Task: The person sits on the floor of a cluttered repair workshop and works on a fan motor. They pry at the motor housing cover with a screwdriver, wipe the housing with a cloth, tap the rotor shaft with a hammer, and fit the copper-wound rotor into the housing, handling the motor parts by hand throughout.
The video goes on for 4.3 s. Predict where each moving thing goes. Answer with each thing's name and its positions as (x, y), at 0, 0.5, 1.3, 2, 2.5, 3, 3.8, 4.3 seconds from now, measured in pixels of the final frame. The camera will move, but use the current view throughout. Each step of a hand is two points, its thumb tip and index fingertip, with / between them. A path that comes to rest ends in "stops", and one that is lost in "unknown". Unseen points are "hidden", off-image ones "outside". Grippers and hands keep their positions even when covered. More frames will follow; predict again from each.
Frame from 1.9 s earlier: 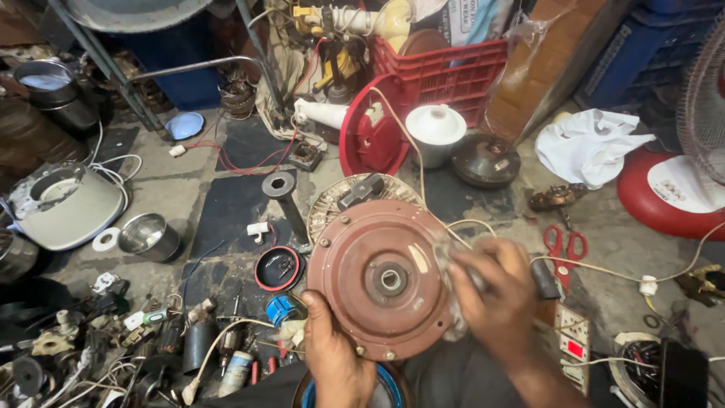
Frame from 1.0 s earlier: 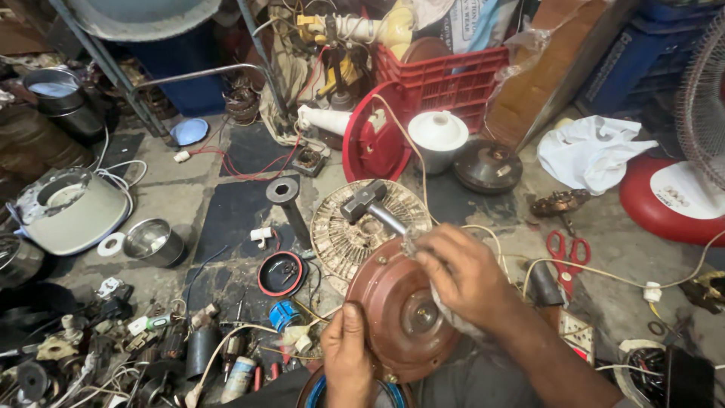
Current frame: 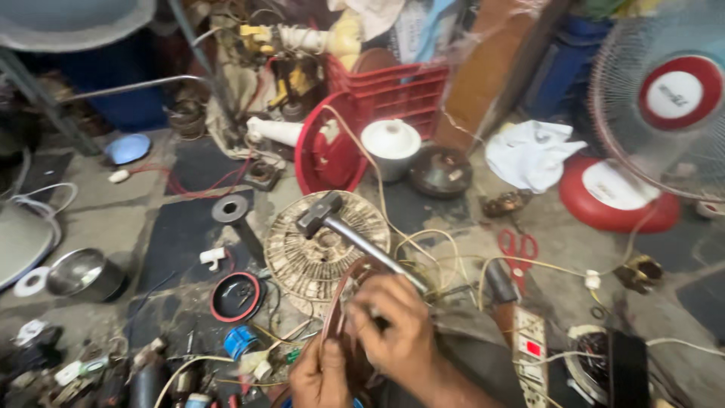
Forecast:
brown round motor housing cover: (353, 312) (380, 304) (345, 286) hidden hidden (344, 243) (380, 269) (384, 264)
dirty grey wiping cloth: (447, 320) hidden hidden hidden hidden hidden (310, 310) (310, 310)
copper-wound rotor with shaft: (504, 204) (504, 204) (504, 204) (498, 204) (487, 204) (550, 160) (525, 297) (482, 326)
left hand: (331, 342)/(340, 328) (378, 372)/(391, 336) (328, 322)/(324, 318) unknown
right hand: (361, 306)/(367, 300) (462, 292)/(430, 276) (452, 258)/(449, 245) (478, 219)/(511, 190) (477, 227)/(488, 210) (554, 160)/(572, 137) (477, 345)/(587, 216) (442, 367)/(580, 244)

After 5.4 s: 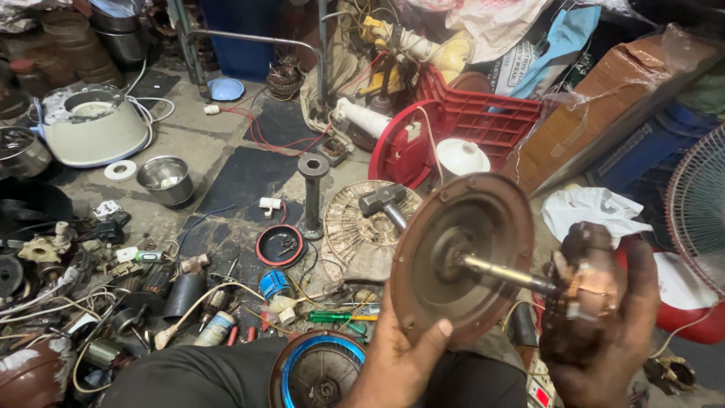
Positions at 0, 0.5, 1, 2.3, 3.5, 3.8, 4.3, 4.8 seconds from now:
brown round motor housing cover: (460, 260) (470, 386) (488, 382) stops
copper-wound rotor with shaft: (582, 295) (582, 305) (531, 321) (535, 318) (542, 302) (543, 304) (539, 303) (547, 305)
left hand: (444, 327)/(415, 264) (434, 383)/(427, 337) outside (519, 304)/(519, 285) (494, 293)/(480, 281) (498, 297)/(478, 282) (487, 294)/(474, 286) (491, 280)/(486, 271)
right hand: (551, 373)/(654, 251) (687, 337)/(569, 263) (602, 342)/(524, 289) (599, 334)/(540, 298) (605, 339)/(546, 268) (604, 344)/(549, 269) (596, 341)/(553, 275) (602, 344)/(560, 275)

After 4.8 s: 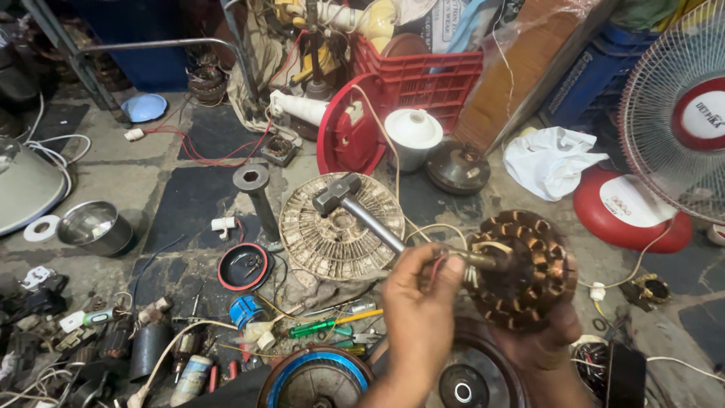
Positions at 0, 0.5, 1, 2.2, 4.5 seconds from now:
copper-wound rotor with shaft: (517, 269) (520, 273) (496, 250) (567, 316) (482, 276)
left hand: (457, 259)/(451, 248) (495, 266)/(484, 241) (457, 232)/(442, 229) (439, 318)/(423, 281) (438, 293)/(432, 318)
right hand: (575, 301)/(525, 233) (594, 270)/(523, 234) (561, 254)/(498, 218) (657, 250)/(581, 217) (523, 277)/(486, 219)

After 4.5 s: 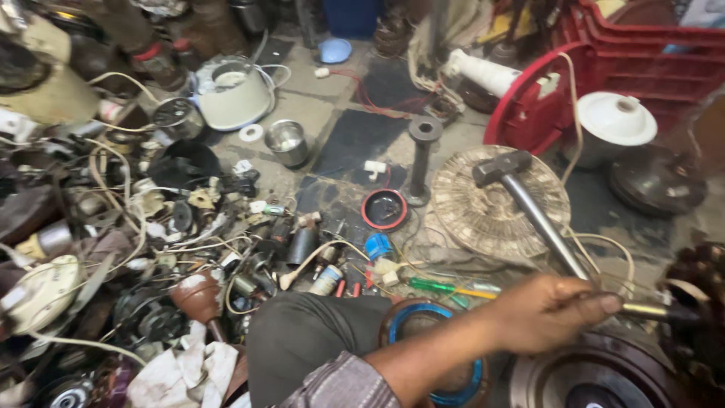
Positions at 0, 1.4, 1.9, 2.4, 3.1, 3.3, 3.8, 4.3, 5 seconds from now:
copper-wound rotor with shaft: (697, 312) outside outside outside outside outside outside outside outside
left hand: (617, 307)/(593, 331) (592, 294)/(601, 284) (603, 339)/(614, 280) (604, 306)/(606, 290) (638, 363)/(635, 329) (642, 358)/(648, 332) (640, 342)/(652, 316) (615, 345)/(614, 309) (627, 307)/(624, 295)

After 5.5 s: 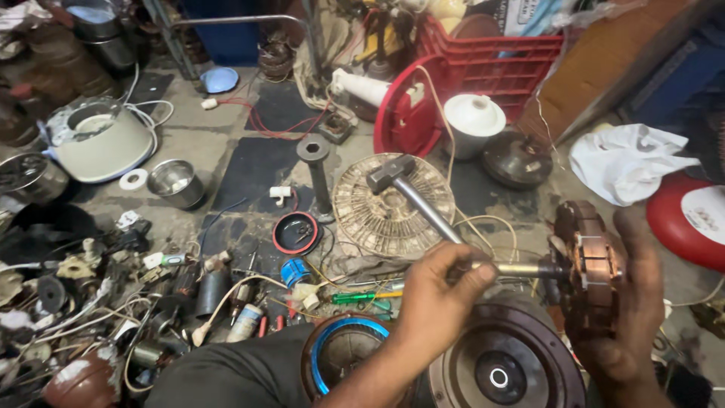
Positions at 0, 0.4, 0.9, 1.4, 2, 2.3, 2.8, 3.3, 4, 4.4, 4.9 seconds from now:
brown round motor housing cover: (503, 369) (503, 369) (503, 369) (506, 377) (498, 244) (492, 243) (485, 240) (486, 240) (476, 246) (456, 243) (448, 259)
copper-wound rotor with shaft: (587, 270) (588, 271) (591, 268) (628, 280) (659, 279) (630, 275) (618, 283) (599, 295) (589, 272) (551, 265) (474, 246)
left hand: (493, 272)/(486, 264) (499, 283)/(478, 265) (487, 290)/(479, 242) (463, 352)/(467, 318) (435, 234)/(434, 202) (433, 238)/(434, 203) (434, 241)/(430, 205) (438, 245)/(432, 209) (447, 268)/(447, 225) (449, 263)/(450, 222) (400, 245)/(416, 224)
right hand: (614, 357)/(629, 222) (630, 342)/(607, 239) (632, 344)/(612, 214) (640, 271)/(674, 224) (663, 349)/outside (587, 346)/outside (550, 339)/(709, 235) (537, 369)/(699, 258) (557, 359)/(682, 215) (507, 320)/(609, 213) (480, 308)/(508, 194)

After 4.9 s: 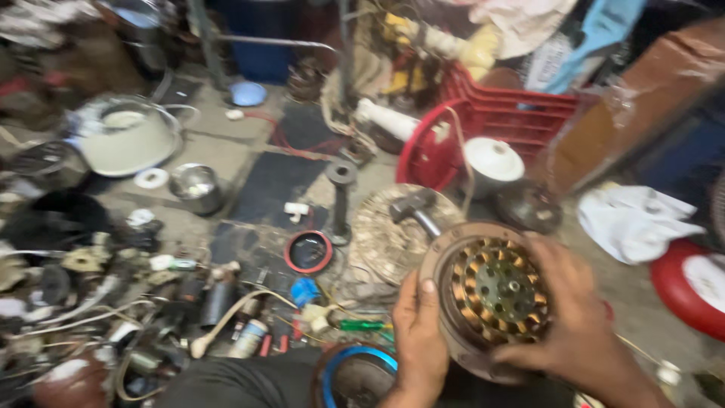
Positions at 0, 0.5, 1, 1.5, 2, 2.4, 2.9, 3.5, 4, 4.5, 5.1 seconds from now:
brown round motor housing cover: (489, 300) (388, 178) (354, 138) (357, 139) (362, 148) (364, 146) (365, 147) (352, 161) (350, 173) (345, 163) (344, 162)
copper-wound rotor with shaft: (500, 289) (392, 162) (353, 125) (362, 125) (369, 136) (371, 136) (372, 135) (355, 150) (352, 165) (346, 157) (347, 157)
steel-handled hammer: (420, 214) (420, 214) (420, 214) (420, 214) hidden hidden hidden hidden hidden (425, 221) (452, 168)
left hand: (427, 279)/(442, 260) (334, 142)/(343, 135) (310, 96)/(324, 104) (335, 164)/(318, 149) (350, 181)/(343, 173) (357, 176)/(344, 170) (351, 173)/(343, 171) (326, 186)/(315, 171) (312, 190)/(307, 178) (353, 190)/(296, 145) (360, 189)/(304, 143)
right hand: (498, 352)/(537, 242) (449, 154)/(424, 153) (398, 112)/(375, 115) (402, 127)/(384, 124) (408, 138)/(391, 133) (408, 140)/(390, 133) (412, 143)/(397, 136) (405, 154)/(388, 147) (398, 165)/(385, 162) (440, 256)/(449, 236) (469, 212)/(467, 214)

